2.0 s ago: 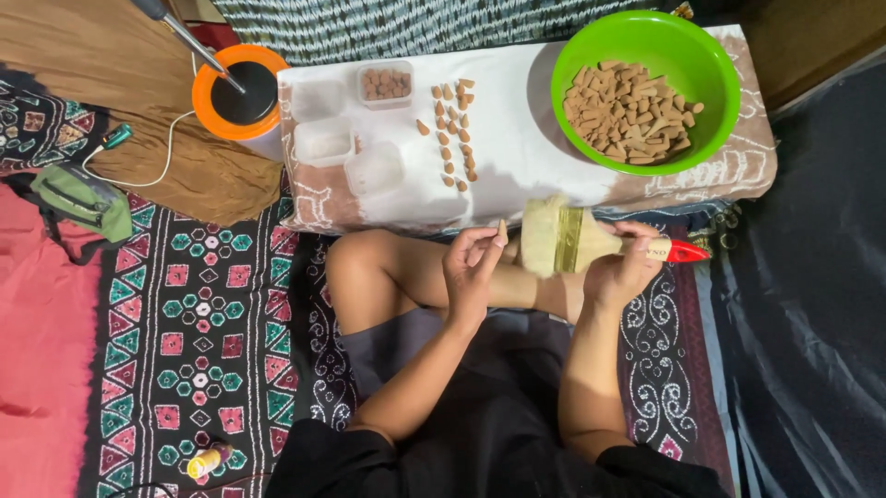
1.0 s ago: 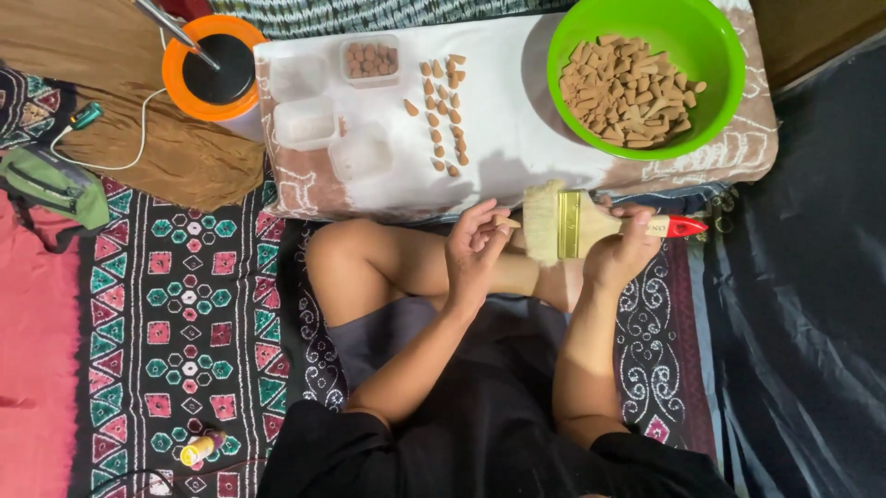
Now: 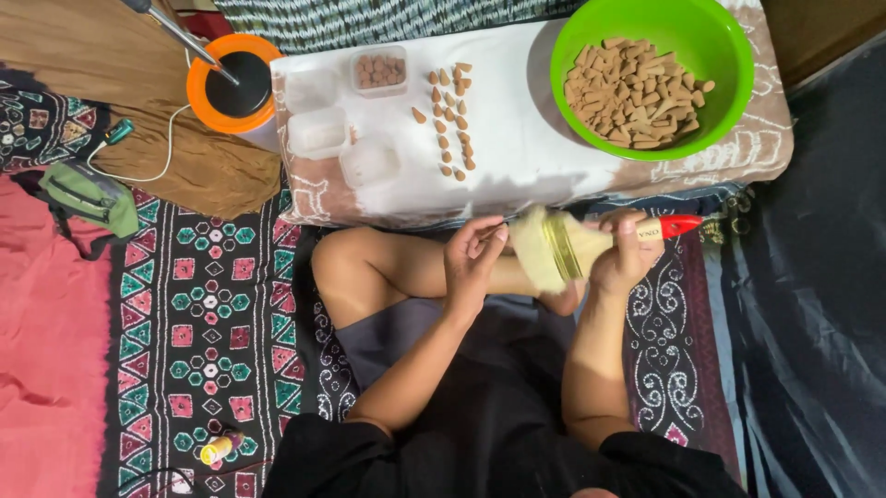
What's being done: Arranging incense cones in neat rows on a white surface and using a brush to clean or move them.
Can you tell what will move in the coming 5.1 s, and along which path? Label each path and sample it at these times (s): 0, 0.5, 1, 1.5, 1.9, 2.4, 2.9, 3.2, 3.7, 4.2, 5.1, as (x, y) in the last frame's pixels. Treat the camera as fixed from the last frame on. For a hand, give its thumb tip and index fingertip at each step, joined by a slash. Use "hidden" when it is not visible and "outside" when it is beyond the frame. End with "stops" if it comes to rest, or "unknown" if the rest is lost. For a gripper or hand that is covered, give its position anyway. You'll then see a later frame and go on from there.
wide paintbrush with red-tipped handle: (587, 243) (591, 234) (586, 229) (583, 232) (581, 245) (574, 231) (556, 134) (547, 112) (551, 117) (561, 121) (704, 162)
brown incense cone: (503, 225) (495, 230) (496, 227) (495, 223) (498, 221) (494, 218) hidden hidden hidden (451, 127) (449, 124)
left hand: (505, 232)/(502, 219) (505, 229)/(495, 218) (503, 229)/(494, 216) (504, 232)/(495, 217) (505, 230)/(498, 217) (500, 221)/(492, 211) (452, 135)/(454, 128) (450, 127)/(451, 121) (450, 134)/(450, 132) (451, 130)/(451, 115) (608, 88)/(605, 79)
right hand: (629, 219)/(614, 230) (641, 219)/(622, 226) (630, 215)/(614, 223) (627, 218)/(613, 225) (623, 221)/(610, 231) (611, 210)/(600, 217) (585, 112)/(579, 123) (573, 92)/(570, 100) (579, 94)/(576, 102) (592, 98)/(589, 107) (759, 176)/(737, 175)

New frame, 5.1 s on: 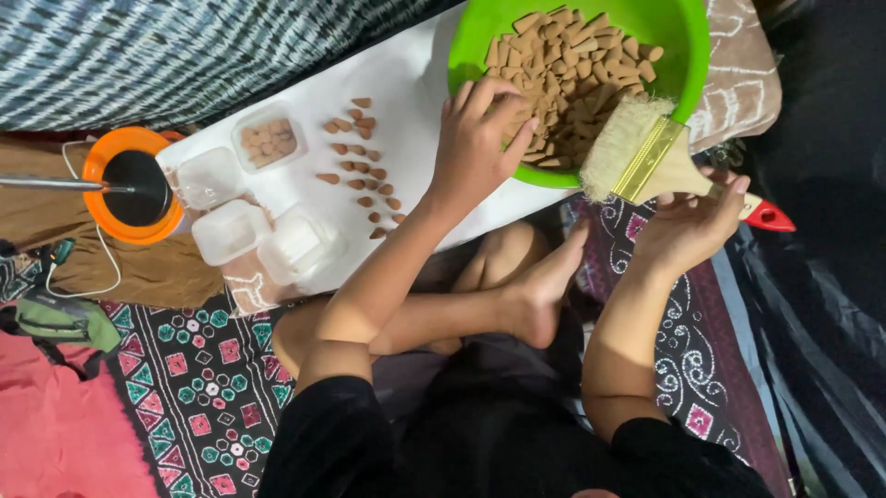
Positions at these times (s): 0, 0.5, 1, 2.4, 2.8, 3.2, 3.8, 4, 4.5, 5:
wide paintbrush with red-tipped handle: (674, 169) (731, 160) (720, 170) (513, 287) (528, 289) (530, 324) (530, 318) (539, 319) (539, 308) (543, 328)
left hand: (532, 121)/(526, 110) (587, 70)/(610, 70) (579, 88)/(600, 71) (431, 315)/(419, 299) (438, 320)/(431, 304) (425, 334)/(421, 318) (425, 338)/(417, 316) (423, 326)/(418, 307) (429, 318)/(425, 303) (434, 316)/(429, 301)
right hand: (744, 184)/(719, 177) (807, 184)/(769, 176) (791, 190)/(758, 179) (561, 274)/(547, 271) (580, 278)/(561, 277) (570, 295)/(558, 303) (575, 300)/(554, 303) (574, 280)/(559, 291) (582, 278)/(567, 284) (575, 287)/(561, 300)

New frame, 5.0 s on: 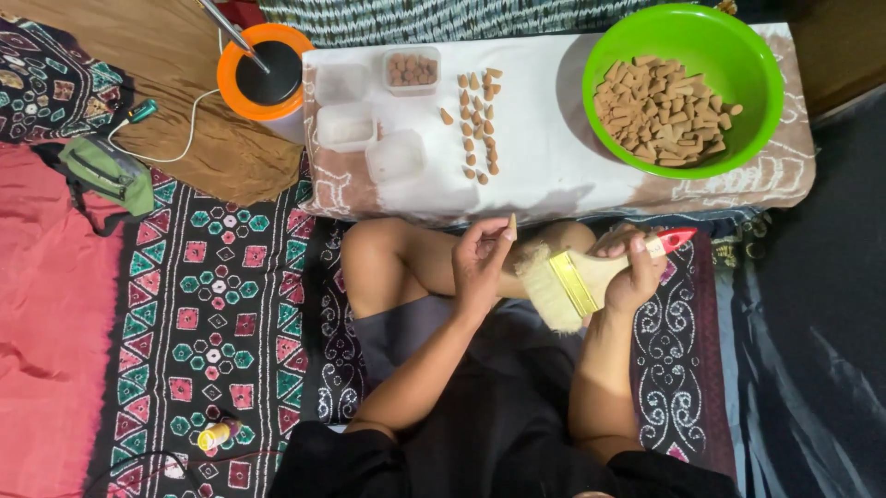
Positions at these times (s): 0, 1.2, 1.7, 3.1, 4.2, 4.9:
wide paintbrush with red-tipped handle: (595, 274) (605, 262) (606, 265) (605, 253) (594, 240) (577, 186)
left hand: (511, 230)/(508, 220) (527, 238)/(519, 219) (524, 234)/(523, 222) (522, 236)/(506, 223) (513, 229)/(502, 221) (477, 142)/(479, 139)
right hand: (638, 240)/(619, 253) (650, 234)/(623, 248) (651, 236)/(627, 249) (659, 231)/(632, 242) (643, 228)/(623, 236) (613, 169)/(602, 181)

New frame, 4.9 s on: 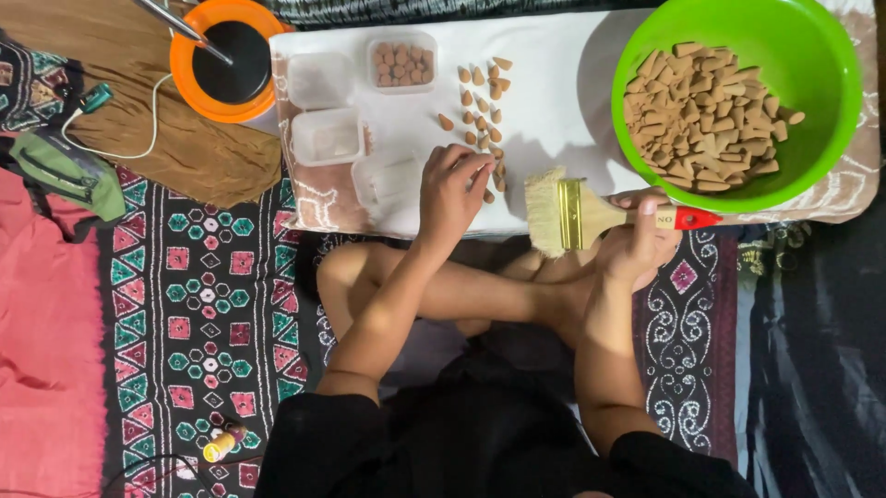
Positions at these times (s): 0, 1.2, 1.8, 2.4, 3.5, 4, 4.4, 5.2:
wide paintbrush with red-tipped handle: (602, 216) (628, 213) (757, 229) (867, 161) outside (831, 187) (701, 243) (610, 270)
brown incense cone: hidden hidden hidden hidden hidden (715, 156) (615, 207) (506, 249)
left hand: (487, 164)/(489, 162) (491, 148)/(488, 143) (670, 149)/(665, 147) (697, 21)/(720, 9) (708, 149)/(708, 155) (701, 158)/(699, 153) (617, 212)/(613, 201) (509, 259)/(502, 243)
right hand: (647, 201)/(632, 210) (681, 202)/(657, 207) (831, 235)/(798, 237) outside outside outside/(877, 197) (780, 246)/(747, 246) (672, 266)/(647, 265)

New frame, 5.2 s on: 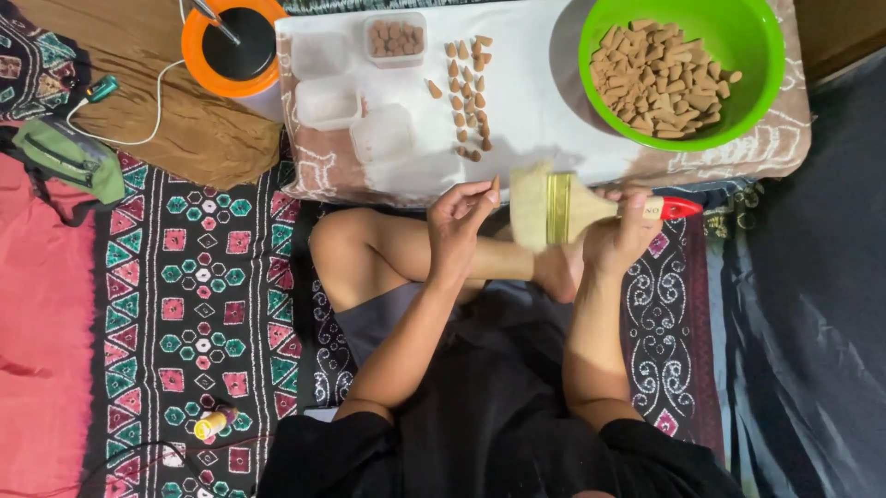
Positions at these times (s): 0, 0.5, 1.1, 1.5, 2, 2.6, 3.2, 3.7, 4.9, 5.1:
wide paintbrush with red-tipped handle: (587, 208) (575, 203) (577, 231) (588, 219) (582, 231) (593, 235) (593, 220) (593, 217) (593, 216) (602, 229)
brown incense cone: (494, 185) (502, 191) (499, 197) (506, 196) (502, 197) (512, 200) (514, 207) (512, 202) (519, 207) (509, 200)
left hand: (498, 193)/(491, 182) (504, 197)/(497, 184) (500, 207)/(495, 194) (507, 208)/(500, 195) (502, 210)/(495, 197) (513, 210)/(508, 197) (514, 215)/(509, 203) (513, 210)/(508, 197) (520, 216)/(513, 203) (510, 213)/(506, 201)
right hand: (640, 196)/(619, 200) (622, 187)/(603, 195) (616, 199)/(606, 205) (631, 199)/(614, 207) (620, 202)/(609, 211) (628, 204)/(617, 213) (632, 204)/(618, 211) (637, 204)/(623, 211) (626, 204)/(619, 213) (646, 209)/(628, 216)

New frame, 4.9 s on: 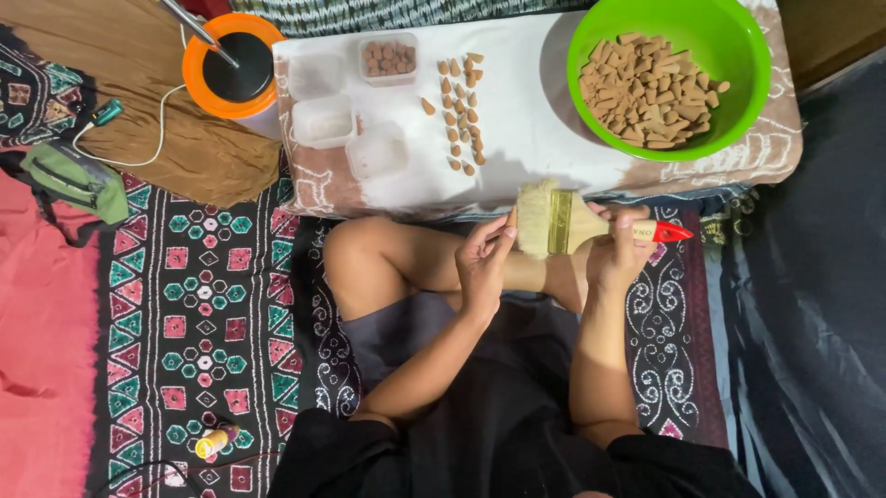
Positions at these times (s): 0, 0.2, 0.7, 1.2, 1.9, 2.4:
wide paintbrush with red-tipped handle: (587, 224) (596, 237) (589, 253) (577, 242) (578, 243) (573, 232)
right hand: (619, 212)/(612, 221) (639, 217)/(621, 224) (618, 215)/(613, 225) (602, 215)/(605, 224) stops

